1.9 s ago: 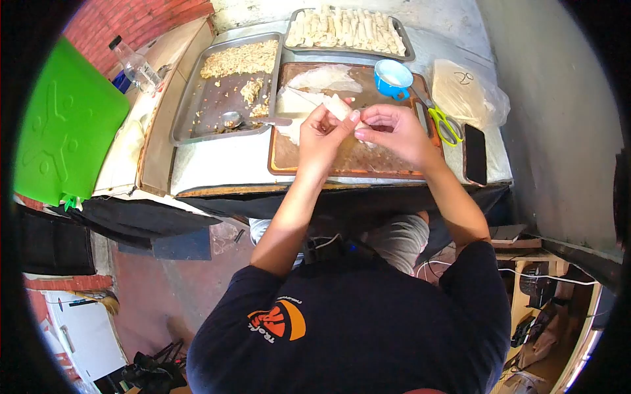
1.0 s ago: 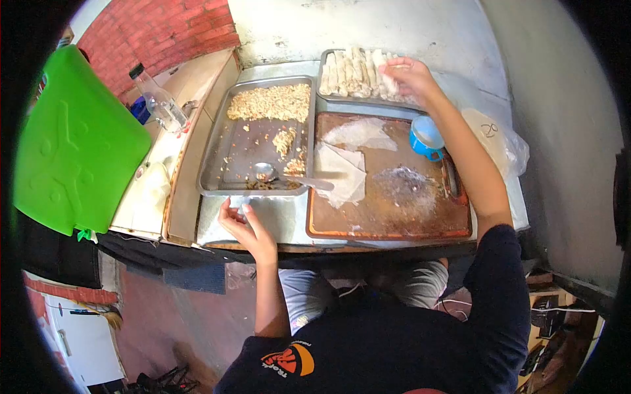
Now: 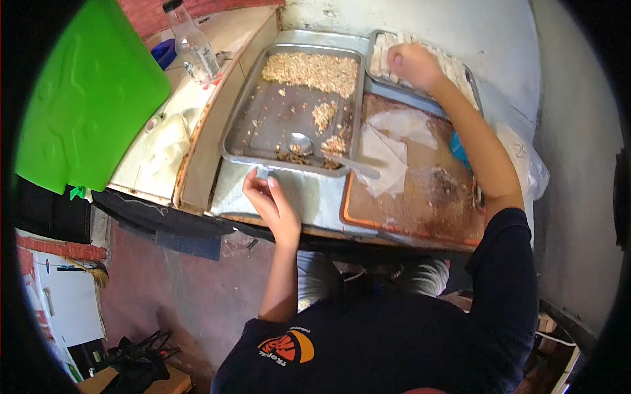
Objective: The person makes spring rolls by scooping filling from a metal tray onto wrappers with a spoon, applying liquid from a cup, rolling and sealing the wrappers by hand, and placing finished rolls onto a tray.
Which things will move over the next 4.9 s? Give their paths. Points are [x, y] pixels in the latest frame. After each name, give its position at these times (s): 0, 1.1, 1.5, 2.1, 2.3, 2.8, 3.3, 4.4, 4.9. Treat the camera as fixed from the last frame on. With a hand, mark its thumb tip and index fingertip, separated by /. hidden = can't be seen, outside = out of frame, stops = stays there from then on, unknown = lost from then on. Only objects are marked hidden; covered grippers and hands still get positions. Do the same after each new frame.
square spring roll wrapper: [385, 160] [428, 185] [435, 194] [432, 185] stops
half-moon wrapper piece: [404, 125] [404, 125] [404, 125] [399, 122] [430, 158] [422, 202] [428, 203] [421, 203] [429, 204]
left hand: [272, 180]/[255, 170] [281, 177]/[264, 168] [280, 177]/[264, 167] [281, 179]/[266, 168] [285, 182]/[270, 172] stops
right hand: [391, 66]/[394, 66] [433, 191]/[437, 180] [443, 184]/[448, 172] [415, 121]/[423, 114] [446, 165]/[453, 158] [437, 208]/[439, 190] [447, 211]/[449, 192] [439, 226]/[434, 212] [432, 181]/[437, 170]

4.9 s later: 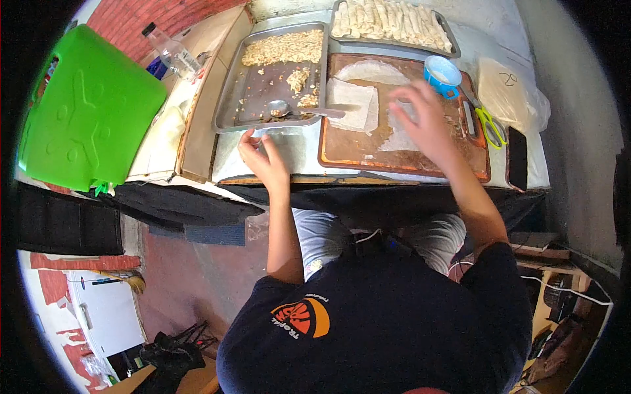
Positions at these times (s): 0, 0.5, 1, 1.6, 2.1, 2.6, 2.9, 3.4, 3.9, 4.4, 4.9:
metal spoon: [303, 109] [301, 87] [304, 86] [311, 85] [315, 104] [323, 97] [372, 96] [461, 105] [296, 96] [310, 102] [275, 100]
portion of chopped filling: [308, 99] [308, 99] [308, 99] [309, 109] [304, 116] [310, 102] hidden hidden hidden [415, 134] [415, 134]
left hand: [265, 137]/[253, 130] [280, 131]/[259, 120] [284, 131]/[261, 118] [285, 131]/[263, 119] [297, 128]/[286, 117] [309, 104]/[303, 92] [400, 109]/[404, 86] [426, 139]/[427, 130] [387, 160]/[388, 144] [298, 126]/[290, 110] [260, 131]/[247, 118]
right hand: [392, 106]/[394, 96] [322, 86]/[322, 86] [325, 85]/[326, 85] [333, 71]/[333, 72] [332, 103]/[335, 103] [337, 100]/[343, 101] [435, 105]/[435, 109] [483, 106]/[484, 105] [320, 90]/[309, 90] [332, 93]/[322, 97] [294, 92]/[284, 92]

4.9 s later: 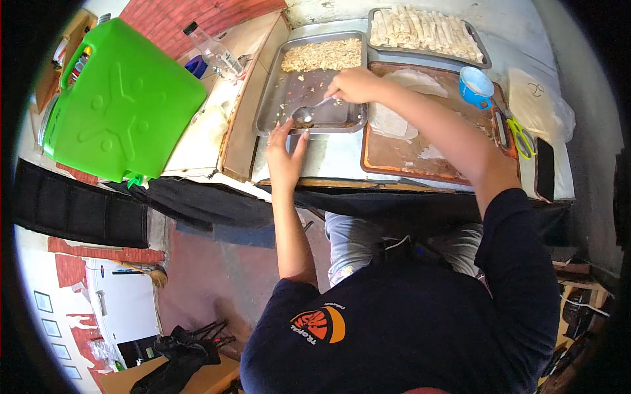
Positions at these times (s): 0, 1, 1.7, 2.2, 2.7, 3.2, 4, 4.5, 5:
metal spoon: [317, 105] [474, 122] [360, 115] [346, 118] stops
portion of chopped filling: [451, 144] [451, 144] [448, 143] [446, 142] [448, 146] [456, 147] [457, 148] [460, 149] [465, 149]
left hand: [304, 135]/[292, 121] [450, 144]/[455, 133] [443, 156]/[437, 139] [449, 152]/[446, 128] [458, 156]/[447, 111] [459, 156]/[459, 142] [458, 157]/[458, 130] [456, 156]/[456, 126] [457, 151]/[456, 125]
right hand: [336, 99]/[326, 98] [495, 122]/[485, 118] [380, 119]/[368, 108] [460, 148]/[454, 130] [457, 147]/[453, 136] [465, 147]/[463, 138] [464, 152]/[470, 141] [463, 150]/[466, 140] [467, 146]/[465, 137]

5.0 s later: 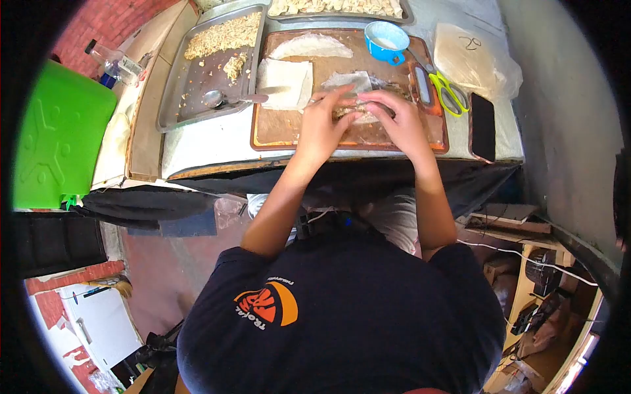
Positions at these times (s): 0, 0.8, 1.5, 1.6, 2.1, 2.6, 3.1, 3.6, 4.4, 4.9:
square spring roll wrapper: [349, 83] [349, 83] [349, 83] [349, 83] [349, 83] [349, 83] [349, 83] [349, 83] [346, 96] [347, 94]
half-moon wrapper piece: [362, 117] [362, 117] [357, 118] [357, 117] [355, 114] [349, 115] [349, 115] [341, 115] [352, 117] [360, 111]
left hand: [358, 114]/[352, 85] [340, 122]/[331, 95] [336, 122]/[327, 119] [337, 121]/[330, 117] [345, 127]/[344, 111] [354, 143]/[337, 111] [345, 145]/[343, 119] [345, 145]/[341, 122] [339, 135]/[336, 122] [346, 121]/[351, 108]
right hand: [367, 107]/[365, 97] [383, 111]/[385, 99] [380, 116]/[391, 113] [380, 116]/[390, 113] [380, 107]/[386, 101] [369, 117]/[370, 110] [374, 117]/[366, 101] [356, 124]/[347, 107] [380, 125]/[377, 117] [376, 110]/[379, 106]

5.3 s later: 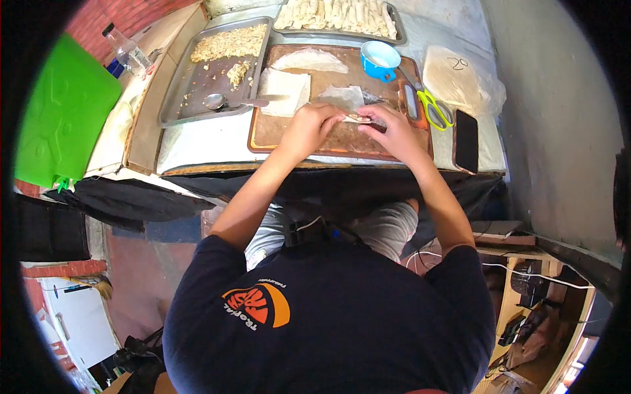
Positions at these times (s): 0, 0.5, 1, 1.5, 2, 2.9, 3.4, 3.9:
left hand: [341, 121]/[342, 115] [338, 107]/[334, 106] [337, 107]/[333, 100] [342, 115]/[336, 104] [340, 102]/[329, 100] [338, 110]/[331, 105] [336, 103]/[330, 101] [328, 95]/[322, 94]
right hand: [361, 130]/[362, 113] [358, 108]/[356, 105] [353, 116]/[351, 108] [353, 110]/[353, 104] [351, 101]/[354, 100] [344, 114]/[345, 106] [346, 111]/[351, 105] [352, 99]/[355, 98]

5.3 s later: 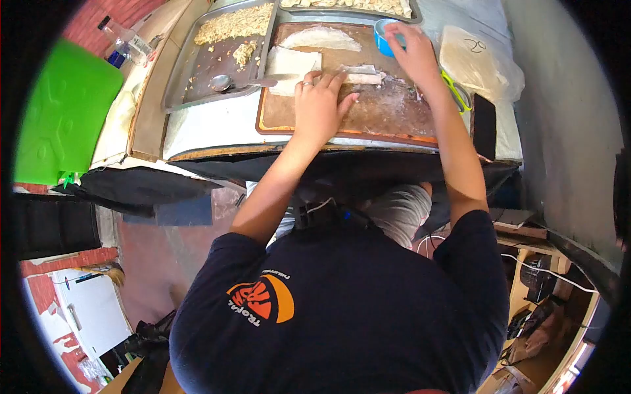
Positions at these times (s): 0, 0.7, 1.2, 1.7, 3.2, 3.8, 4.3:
square spring roll wrapper: [355, 78] [346, 80] [352, 79] [358, 75] [347, 53] [338, 66] [338, 2]
left hand: [356, 95]/[344, 73] [350, 97]/[343, 77] [348, 94]/[343, 77] [354, 72]/[339, 68] [339, 47]/[333, 38] [349, 71]/[347, 56] [218, 115]/[197, 108]
right hand: [385, 33]/[388, 31] [339, 83]/[351, 72] [362, 70]/[371, 60] [369, 76]/[369, 71] [357, 58]/[355, 52] [354, 85]/[348, 72] [342, 7]/[341, 4]

